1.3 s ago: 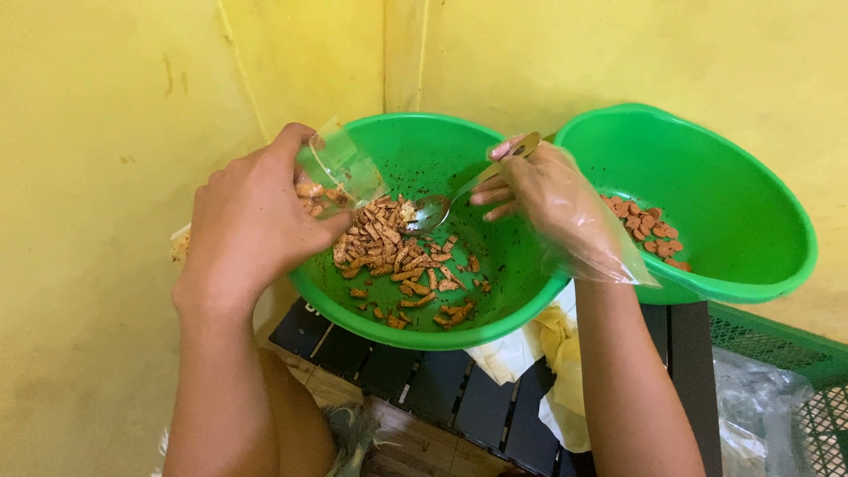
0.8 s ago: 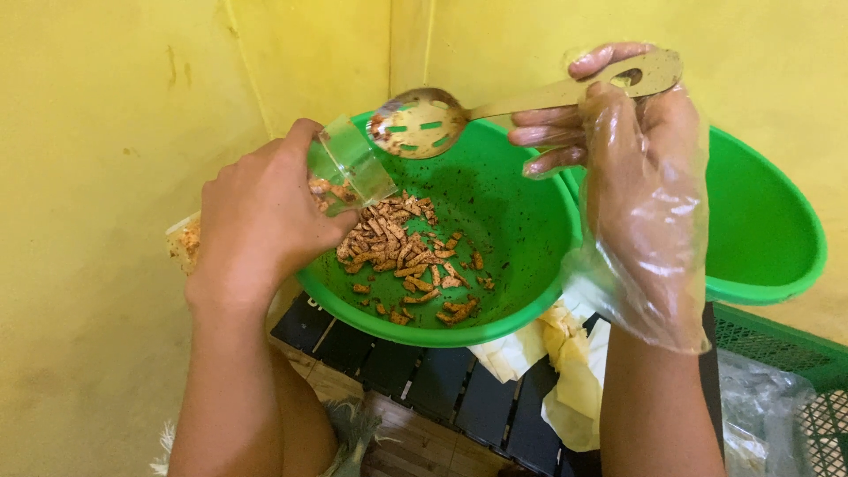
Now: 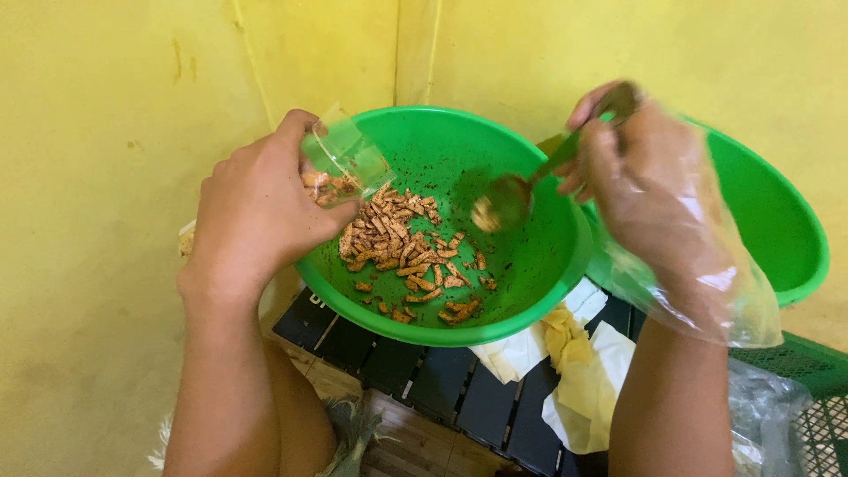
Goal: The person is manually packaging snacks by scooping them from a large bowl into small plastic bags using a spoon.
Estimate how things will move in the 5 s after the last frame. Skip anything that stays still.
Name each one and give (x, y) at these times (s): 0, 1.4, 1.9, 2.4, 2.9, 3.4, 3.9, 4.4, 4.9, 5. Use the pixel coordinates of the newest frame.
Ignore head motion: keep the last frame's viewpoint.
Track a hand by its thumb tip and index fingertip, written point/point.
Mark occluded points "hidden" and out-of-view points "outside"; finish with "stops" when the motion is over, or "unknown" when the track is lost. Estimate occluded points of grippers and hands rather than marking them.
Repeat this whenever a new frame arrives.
slotted metal spoon: (546, 168) (513, 184) (475, 185) (490, 182) (478, 193) (490, 182) (509, 121) (470, 142) (531, 133) (529, 136)
clear plastic snack bag: (325, 179) (329, 180) (328, 182) (328, 180) (329, 181) (328, 184) (332, 185) (332, 184) (260, 145) (258, 148)
left hand: (355, 207)/(320, 140) (361, 208)/(325, 150) (360, 210)/(326, 150) (353, 212)/(325, 143) (356, 213)/(325, 148) (362, 214)/(326, 148) (360, 217)/(324, 149) (359, 217)/(325, 146) (309, 137)/(261, 80) (316, 150)/(264, 91)
right hand: (600, 129)/(572, 131) (540, 137)/(538, 134) (498, 170)/(481, 170) (520, 151)/(498, 161) (497, 165)/(480, 185) (528, 153)/(506, 165) (568, 83)/(537, 100) (526, 137)/(502, 141) (572, 110)/(553, 114) (566, 113)/(547, 124)

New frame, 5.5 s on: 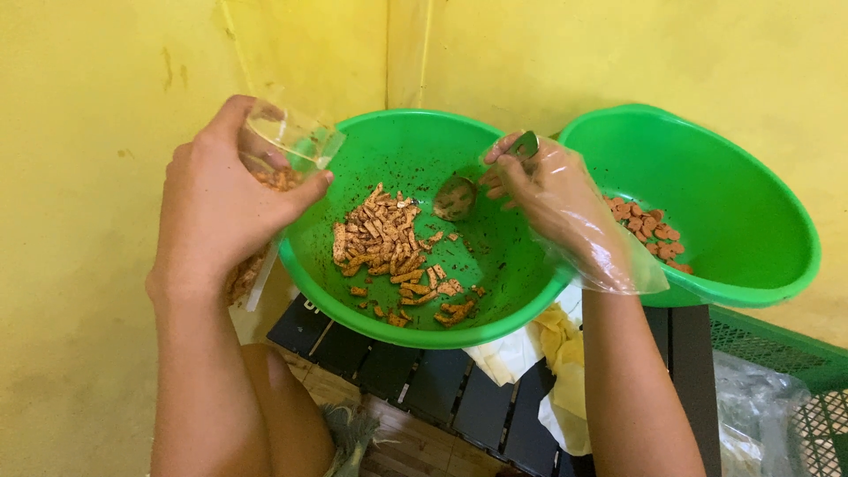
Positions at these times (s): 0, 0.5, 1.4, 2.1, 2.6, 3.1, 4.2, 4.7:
slotted metal spoon: (478, 184) (468, 203) (458, 194) (496, 118) (442, 123) (435, 136) (459, 153) (510, 166)
clear plastic snack bag: (274, 172) (282, 178) (289, 179) (308, 184) (304, 178) (305, 180) (301, 202) (282, 183)
left hand: (322, 181)/(286, 129) (328, 189)/(289, 128) (334, 191)/(290, 130) (336, 202)/(299, 141) (339, 199)/(292, 131) (341, 202)/(298, 136) (334, 231)/(331, 160) (323, 198)/(297, 136)
right hand: (500, 156)/(488, 164) (485, 167)/(477, 181) (485, 171)/(469, 182) (552, 90)/(524, 105) (499, 143)/(481, 129) (498, 144)/(467, 135) (518, 163)/(492, 162) (539, 125)/(526, 137)

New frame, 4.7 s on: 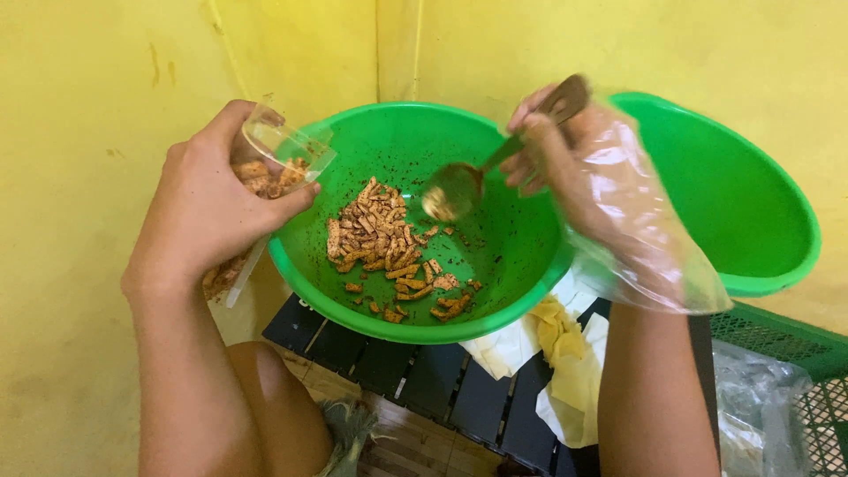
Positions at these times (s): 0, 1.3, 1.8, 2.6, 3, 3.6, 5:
slotted metal spoon: (500, 156) (467, 187) (499, 105) (439, 147) (447, 165) (449, 156) (514, 106)
clear plastic snack bag: (268, 179) (285, 189) (301, 190) (285, 194) (282, 205) stops
left hand: (310, 193)/(282, 131) (322, 212)/(300, 147) (324, 220)/(296, 149) (325, 223)/(301, 149) (319, 244)/(327, 166) (318, 246)/(330, 172) (311, 239)/(317, 167)
right hand: (528, 114)/(515, 126) (500, 153)/(484, 168) (573, 86)/(547, 81) (504, 151)/(484, 149) (515, 171)/(487, 170) (507, 169)/(495, 165) (605, 57)/(567, 63)

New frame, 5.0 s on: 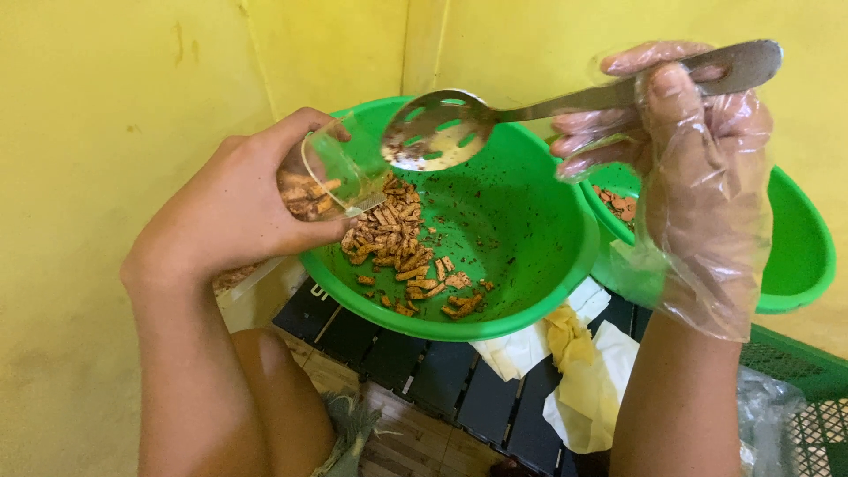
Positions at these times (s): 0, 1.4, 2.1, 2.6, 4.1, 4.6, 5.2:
slotted metal spoon: (556, 106) (460, 174) (464, 174) (460, 191) (468, 180) (504, 203) (445, 172)
clear plastic snack bag: (309, 192) (321, 189) stops
left hand: (337, 228)/(347, 156) (351, 221)/(350, 152) stops
right hand: (660, 62)/(615, 66) (476, 169)/(457, 163) (483, 156)/(463, 160) (496, 169)/(467, 181) (487, 156)/(471, 160) (536, 201)/(545, 193) (456, 174)/(445, 166)

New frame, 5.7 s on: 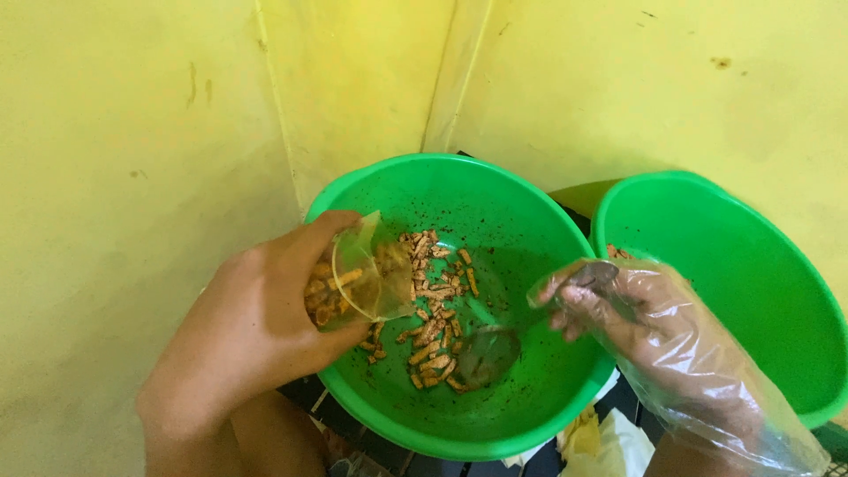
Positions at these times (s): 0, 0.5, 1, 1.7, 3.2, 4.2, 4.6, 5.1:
slotted metal spoon: (527, 322) (524, 290) (540, 251) (509, 241) (571, 239) (524, 265) (526, 253) (564, 227)
left hand: (360, 323)/(364, 231) (363, 322)/(363, 222) (360, 319)/(364, 223) (355, 320)/(361, 227) (376, 300)/(347, 223) (369, 309)/(347, 221) stops
right hand: (566, 294)/(541, 308) (572, 276)/(546, 273) (578, 244)/(552, 243) (546, 244)/(542, 241) (689, 238)/(657, 244) (565, 234)/(544, 250) (585, 227)/(557, 238) (667, 213)/(635, 215)

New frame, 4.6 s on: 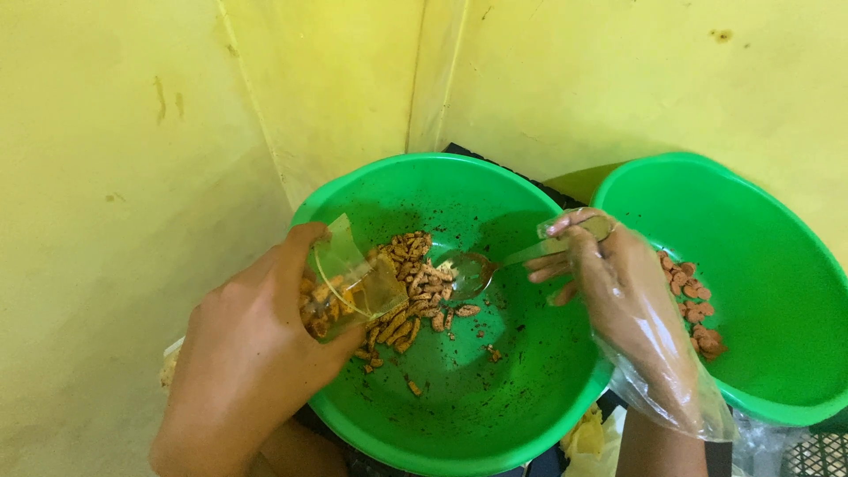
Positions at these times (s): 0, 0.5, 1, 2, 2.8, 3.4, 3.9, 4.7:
slotted metal spoon: (517, 257) (554, 232) (522, 278) (557, 289) (525, 250) (526, 254) (540, 234) (529, 245)
clear plastic snack bag: (327, 295) (335, 297) (333, 295) (278, 281) (317, 298) (330, 296) stops
left hand: (353, 329)/(323, 235) (356, 330)/(329, 238) (359, 331)/(328, 236) (348, 293)/(291, 201) (355, 329)/(327, 231) (360, 327)/(324, 235) (359, 327)/(324, 234) (360, 332)/(333, 238)
right hand: (577, 228)/(549, 239) (662, 214)/(628, 217) (657, 294)/(617, 283) (601, 240)/(575, 261) (601, 220)/(579, 230) (653, 289)/(631, 276) (594, 217)/(567, 218) (612, 229)/(576, 225)

